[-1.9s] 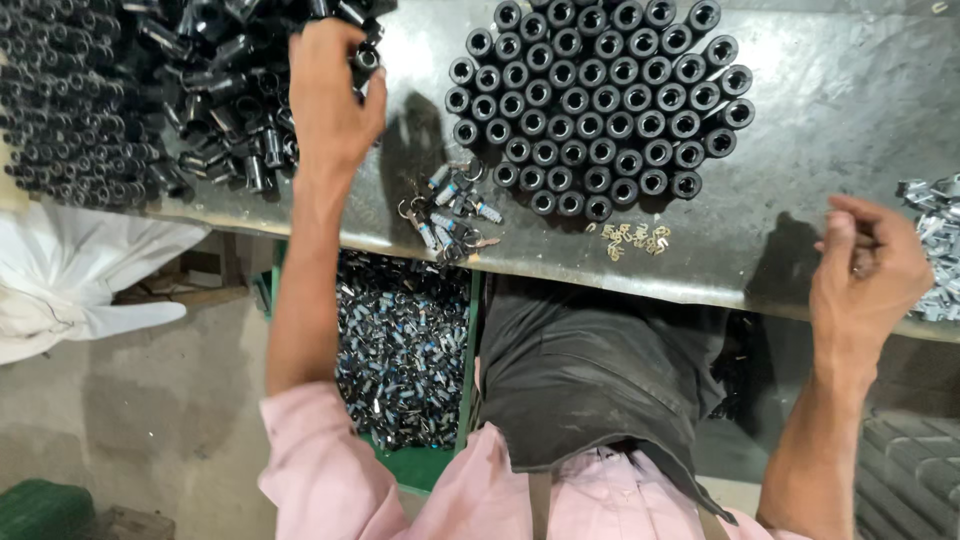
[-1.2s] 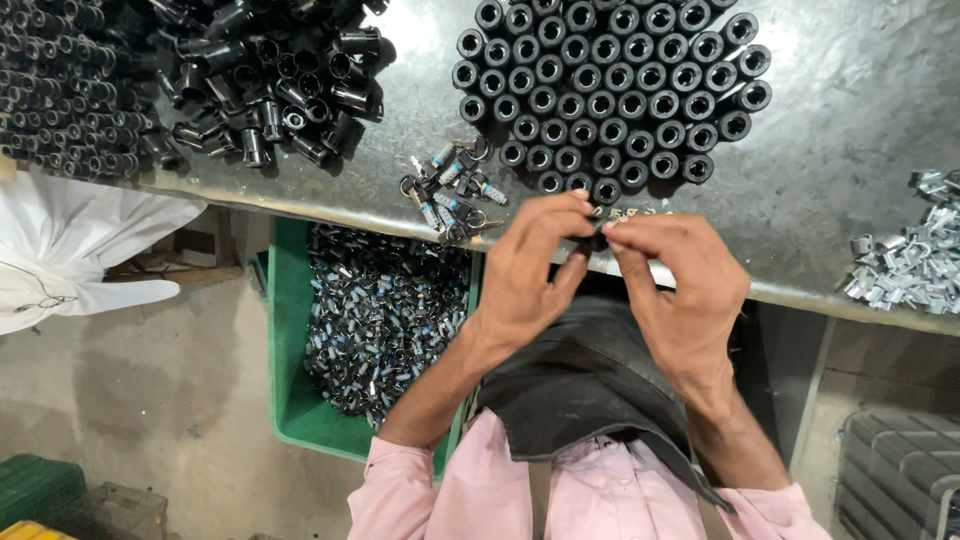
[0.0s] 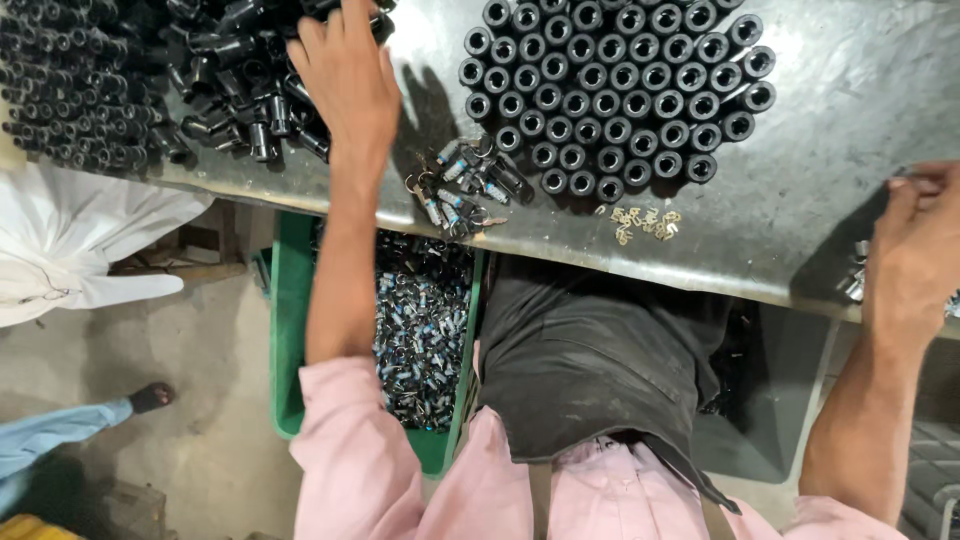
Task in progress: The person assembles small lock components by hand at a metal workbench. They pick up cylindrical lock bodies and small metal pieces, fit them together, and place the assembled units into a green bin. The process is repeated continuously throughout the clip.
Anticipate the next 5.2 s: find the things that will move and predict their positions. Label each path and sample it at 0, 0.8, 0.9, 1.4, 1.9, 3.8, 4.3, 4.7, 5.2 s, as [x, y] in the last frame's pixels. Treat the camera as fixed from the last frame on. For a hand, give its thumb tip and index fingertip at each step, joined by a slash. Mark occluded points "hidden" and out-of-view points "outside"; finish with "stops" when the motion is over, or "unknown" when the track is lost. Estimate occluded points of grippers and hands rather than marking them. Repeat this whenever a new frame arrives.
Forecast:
black cylindrical lock body: [509, 179] [518, 173] [527, 169] stops
black cylindrical lock body: hidden hidden hidden outside [580, 234] [716, 190] stops
black cylindrical lock body: hidden hidden hidden hidden hidden hidden [560, 190] [619, 222] [644, 244]
small silver metal clip: hidden hidden hidden [805, 220] [625, 264] hidden hidden hidden hidden
small silver metal clip: hidden hidden hidden hidden hidden [890, 196] [838, 196] [645, 237] [664, 242]
left hand: [383, 53]/[370, 17] [526, 189]/[508, 165] [533, 194]/[513, 166] outside [596, 239]/[578, 210] outside [563, 216]/[571, 168] [615, 238]/[620, 195] [627, 262]/[669, 216]
right hand: [903, 198]/[906, 182] [880, 219]/[881, 209] [878, 215]/[876, 207] [811, 219]/[813, 208] [640, 265]/[644, 250] [881, 219]/[888, 205] [846, 208]/[849, 198] [649, 257]/[665, 238] [678, 255]/[677, 245]

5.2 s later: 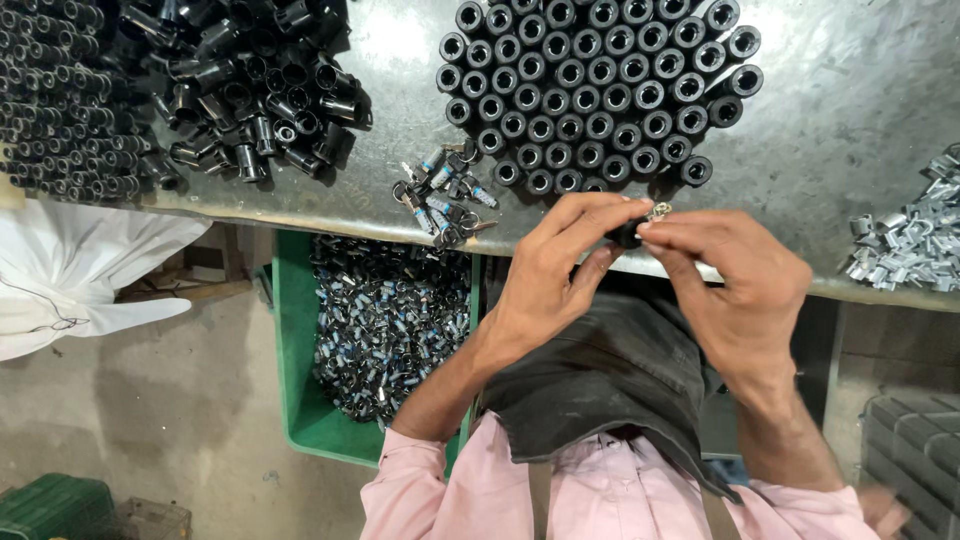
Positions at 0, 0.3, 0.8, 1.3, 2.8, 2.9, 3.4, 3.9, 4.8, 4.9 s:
black cylindrical lock body: [629, 233] [634, 248] [648, 268] [722, 145] stops
black cylindrical lock body: hidden hidden hidden hidden [646, 228] [655, 227] [659, 175] [649, 178] stops
black cylindrical lock body: hidden hidden hidden hidden hidden hidden hidden outside [648, 207] [647, 222]
small silver metal clip: hidden hidden hidden hidden hidden hidden [847, 189] [863, 199] [658, 201] hidden
left hand: [608, 251]/[643, 201] [611, 269]/[637, 226] [642, 291]/[659, 239] [339, 86]/[339, 62] [637, 237]/[644, 205] [648, 239]/[645, 203] [673, 188]/[664, 175] outside [624, 220]/[668, 174] [617, 242]/[666, 194]
right hand: [657, 240]/[654, 230] [634, 274]/[639, 250] [657, 289]/[680, 268] [813, 197]/[832, 179] [669, 232]/[680, 216] [656, 261]/[664, 229] [827, 180]/[843, 167] [857, 193]/[857, 190] [667, 215]/[669, 203] [661, 226]/[663, 215]

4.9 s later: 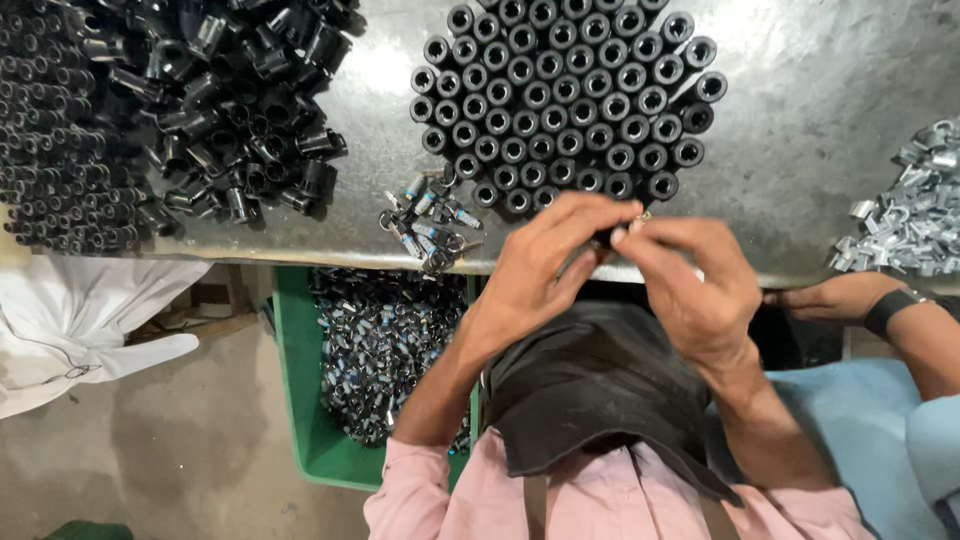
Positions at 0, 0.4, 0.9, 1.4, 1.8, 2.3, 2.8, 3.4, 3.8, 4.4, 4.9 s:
black cylindrical lock body: [612, 235] [729, 189] [715, 151] stops
black cylindrical lock body: hidden hidden hidden [494, 138] [593, 231] [609, 244] [729, 116] stops
black cylindrical lock body: hidden hidden hidden hidden hidden hidden hidden [445, 147] [599, 220] [624, 231] [636, 239]
small silver metal clip: hidden hidden hidden [842, 215] [661, 240] [635, 232] hidden hidden hidden hidden hidden
small silver metal clip: hidden hidden hidden hidden hidden hidden hidden hidden [746, 203] [642, 220] hidden
left hand: [589, 256]/[627, 208] [589, 258]/[572, 193] unknown
right hand: [628, 238]/[626, 228] [720, 215]/[754, 188] [835, 231]/[848, 216] [824, 216]/[834, 212] [677, 242]/[671, 227] [622, 283]/[627, 253] [765, 119]/[770, 95] [883, 186]/[882, 188] [752, 206]/[770, 193] [663, 238]/[659, 216] [638, 257]/[654, 218]

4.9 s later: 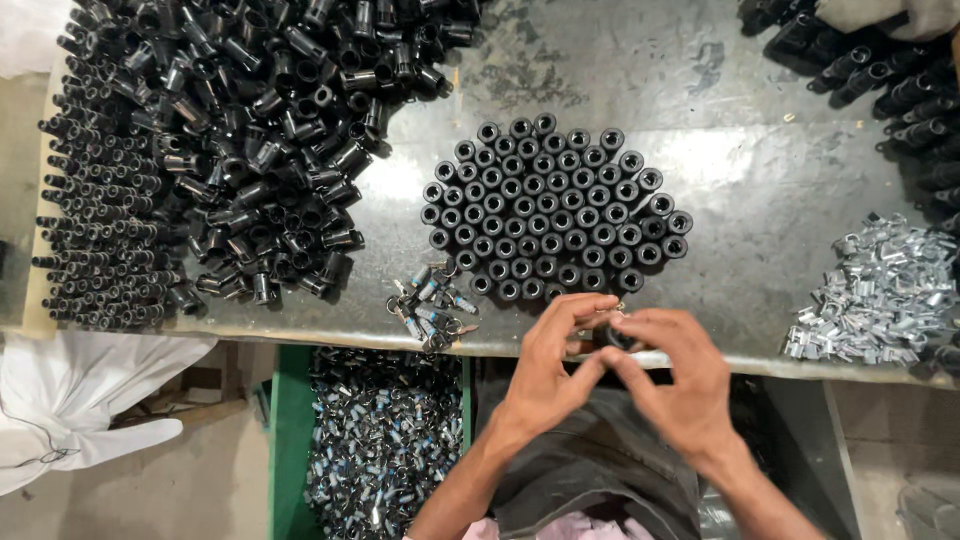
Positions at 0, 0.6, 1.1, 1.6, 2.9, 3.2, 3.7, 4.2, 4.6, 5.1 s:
black cylindrical lock body: [617, 333] [677, 220] stops
black cylindrical lock body: hidden hidden [446, 109] [575, 290] [523, 316] stops
black cylindrical lock body: hidden hidden [467, 106] [461, 155] [461, 155] [469, 146] [428, 149] [531, 305] [543, 309] [553, 322]
small silver metal clip: hidden hidden hidden hidden hidden [738, 307] [636, 353] [554, 299] [565, 301] hidden
left hand: [611, 352]/[610, 299] [438, 123]/[450, 104] [465, 116]/[454, 100] [568, 300]/[566, 268] [447, 139]/[450, 122] [458, 146]/[478, 118] [433, 148]/[427, 123] [544, 309]/[539, 275] [552, 315]/[543, 290] [561, 327]/[555, 299]
right hand: [617, 347]/[628, 314] [749, 242]/[757, 229] [812, 287]/[810, 275] [633, 308]/[629, 294] [777, 295]/[789, 302] [740, 307]/[741, 296] [646, 352]/[637, 337] [573, 307]/[572, 294] [577, 308]/[576, 297] [582, 329]/[580, 316]

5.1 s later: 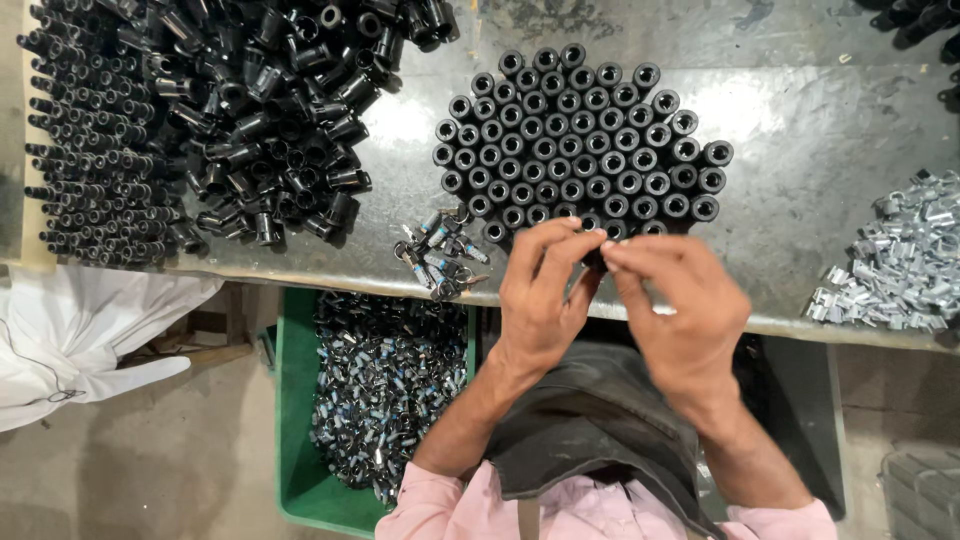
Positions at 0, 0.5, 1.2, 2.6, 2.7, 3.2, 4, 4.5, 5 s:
black cylindrical lock body: [595, 255] [538, 236] hidden hidden hidden hidden hidden hidden hidden
black cylindrical lock body: hidden hidden hidden hidden hidden hidden [561, 221] [571, 249] [629, 54]
small silver metal clip: hidden hidden hidden hidden hidden [788, 239] [610, 253] hidden hidden
left hand: [592, 265]/[591, 232] [544, 228]/[541, 199] outside [568, 286]/[580, 246] [560, 282]/[569, 239] [416, 53]/[440, 34] [568, 231]/[565, 194] [574, 268]/[581, 229] [468, 181]/[454, 161]
right hand: [617, 268]/[618, 252] [685, 306]/[705, 271] [787, 238]/[794, 232] [584, 296]/[582, 264] [607, 291]/[605, 272] [785, 249]/[794, 247] [630, 255]/[627, 237] [585, 284]/[597, 251] [627, 56]/[634, 37]

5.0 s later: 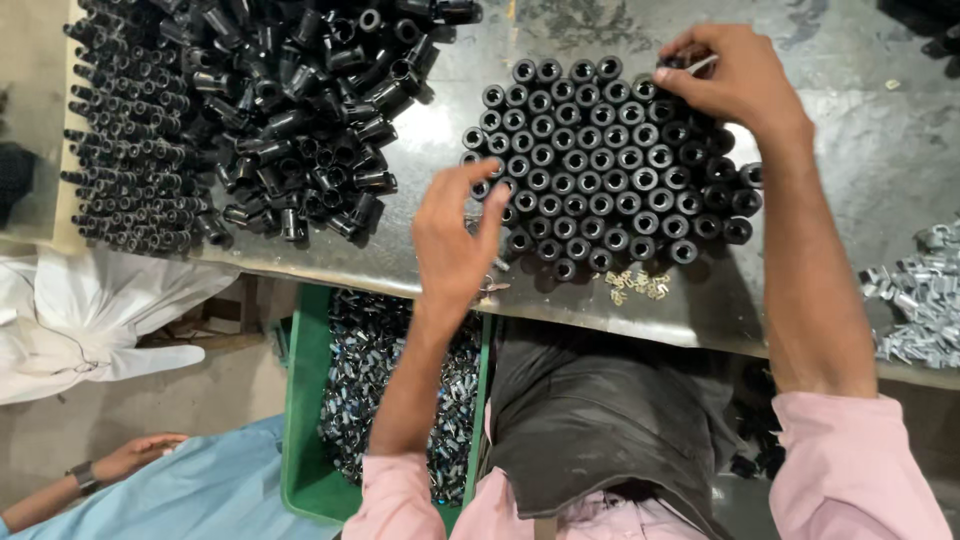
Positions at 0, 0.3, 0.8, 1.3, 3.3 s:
black cylindrical lock body: hidden [411, 37] [521, 195] [626, 255] hidden
small silver metal clip: hidden hidden [820, 256] [647, 259] hidden
left hand: [498, 191]/[485, 170] [417, 70]/[398, 31] [538, 218]/[527, 179] [621, 271]/[624, 227] unknown
right hand: [665, 65]/[673, 45] [821, 194]/[854, 191] [816, 263]/[835, 265] [665, 269]/[663, 251] [799, 251]/[814, 242]

